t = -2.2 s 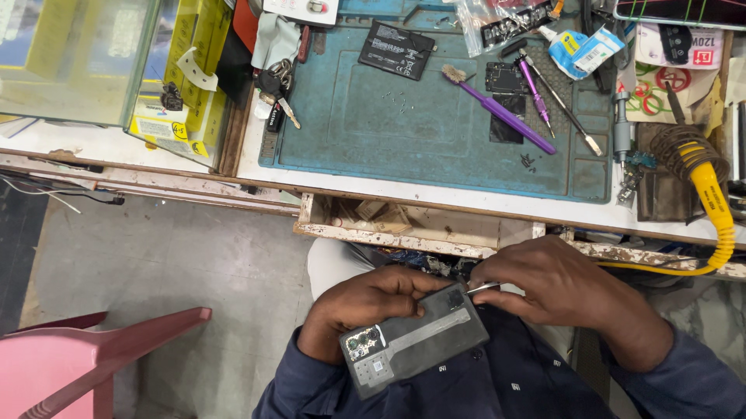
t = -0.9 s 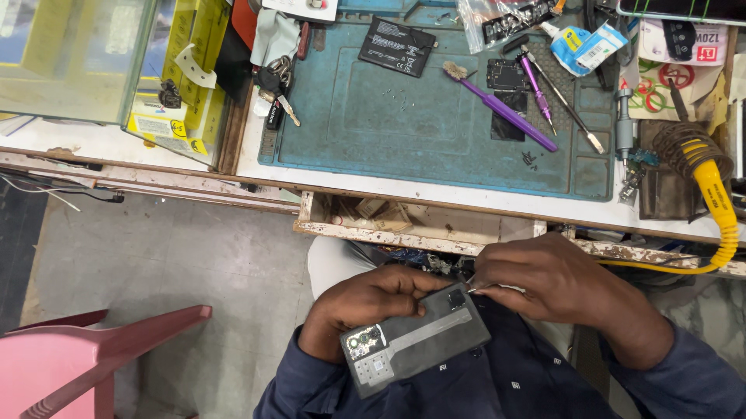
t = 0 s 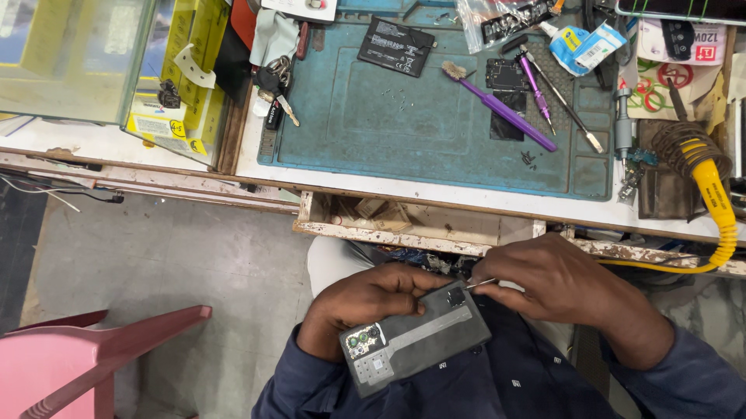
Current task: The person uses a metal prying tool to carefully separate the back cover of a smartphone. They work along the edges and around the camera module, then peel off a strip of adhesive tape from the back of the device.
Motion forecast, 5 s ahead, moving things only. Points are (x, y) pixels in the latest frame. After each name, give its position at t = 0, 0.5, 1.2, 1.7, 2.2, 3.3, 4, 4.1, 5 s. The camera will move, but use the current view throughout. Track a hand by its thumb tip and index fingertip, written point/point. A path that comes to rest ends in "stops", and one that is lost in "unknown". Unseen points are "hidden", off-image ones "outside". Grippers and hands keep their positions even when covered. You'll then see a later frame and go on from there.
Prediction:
dark grey smartphone: (415, 338) (416, 339) (417, 339) (417, 340) (417, 335) (417, 327) (420, 312) (420, 312) (433, 300)
thin metal prying tool: (481, 283) (477, 285) (478, 285) (475, 289) (478, 272) (579, 180) hidden hidden (517, 245)
left hand: (418, 315)/(455, 290) (418, 316)/(456, 291) (418, 316)/(457, 293) (419, 317)/(457, 292) (421, 313)/(460, 288) (417, 303)/(453, 274) (423, 278)/(446, 267) (424, 283)/(448, 272) (375, 221)/(440, 263)
right hand: (483, 298)/(482, 277) (484, 292)/(482, 278) (486, 296)/(483, 280) (492, 294)/(480, 280) (493, 270)/(487, 259) (558, 170)/(563, 160) (479, 248)/(471, 239) (468, 254)/(463, 245) (479, 249)/(471, 240)

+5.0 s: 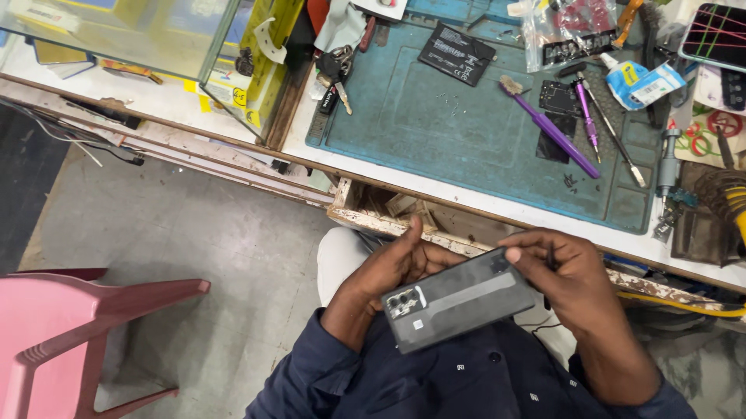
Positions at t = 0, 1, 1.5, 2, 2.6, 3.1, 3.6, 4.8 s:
dark grey smartphone: (459, 300) (497, 260) (500, 250) (504, 241) (448, 244) (447, 267) (458, 269) (461, 265)
thin metal prying tool: (550, 258) (608, 257) (605, 260) (586, 273) (556, 295) hidden hidden hidden
left hand: (414, 215)/(469, 266) (430, 228)/(446, 232) (412, 220)/(433, 221) (420, 231)/(438, 218) (420, 228)/(435, 199) (452, 235)/(453, 240) (466, 266)/(472, 231) (468, 262)/(472, 232)
right hand: (512, 257)/(503, 247) (576, 238)/(575, 227) (577, 233)/(576, 223) (586, 229)/(585, 218) (521, 263)/(522, 250) (468, 223)/(456, 194) (486, 246)/(483, 228) (485, 242)/(481, 229)

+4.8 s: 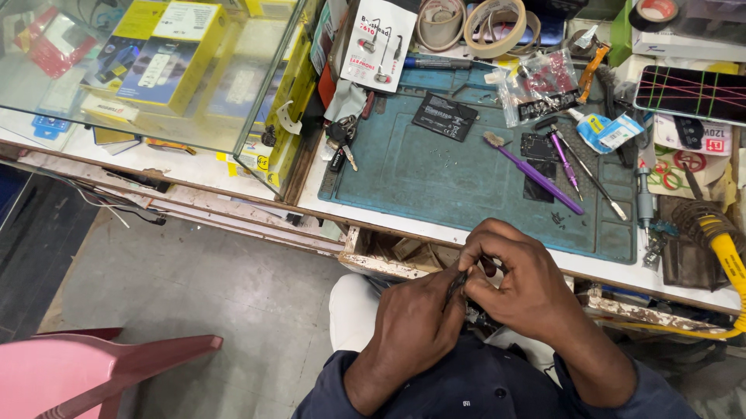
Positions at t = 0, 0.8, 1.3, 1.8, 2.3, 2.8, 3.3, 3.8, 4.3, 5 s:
left hand: (461, 297)/(463, 270) (461, 295)/(464, 264) (462, 294)/(463, 272) (462, 294)/(461, 277) (461, 295)/(462, 276) (459, 295)/(459, 278) (461, 296)/(460, 286) (462, 292)/(465, 272) (443, 262)/(462, 258) (447, 263)/(461, 255)
right hand: (475, 278)/(471, 267) (475, 279)/(469, 267) (474, 278)/(466, 268) (475, 279)/(465, 266) (475, 281)/(464, 266) (474, 278)/(463, 269) (475, 281)/(467, 271) (481, 270)/(472, 261) (522, 240)/(526, 222) (533, 230)/(530, 219)

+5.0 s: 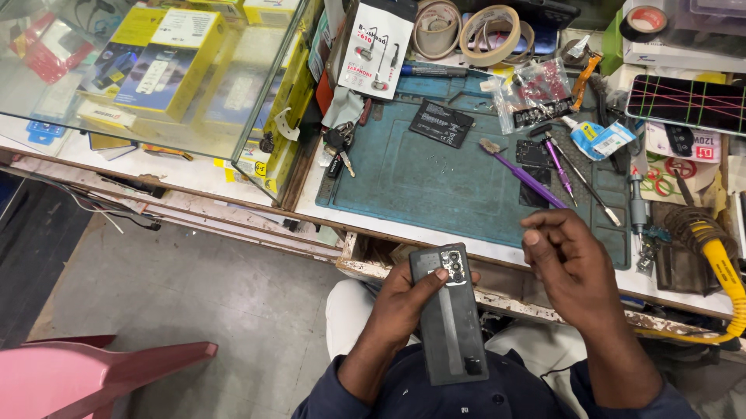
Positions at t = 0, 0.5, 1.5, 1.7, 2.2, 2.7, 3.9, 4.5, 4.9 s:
left hand: (445, 271)/(459, 262) (462, 286)/(463, 272) (466, 298)/(465, 276) (465, 298)/(464, 278) (467, 298)/(468, 272) (466, 301)/(465, 273) (464, 300)/(462, 269) (463, 292)/(459, 280) (458, 283)/(463, 275)
right hand: (530, 238)/(526, 226) (480, 269)/(473, 250) (467, 284)/(462, 264) (467, 290)/(462, 268) (468, 286)/(465, 268) (464, 294)/(468, 275) (464, 287)/(466, 272) (465, 281)/(462, 268) (458, 276)/(455, 259)

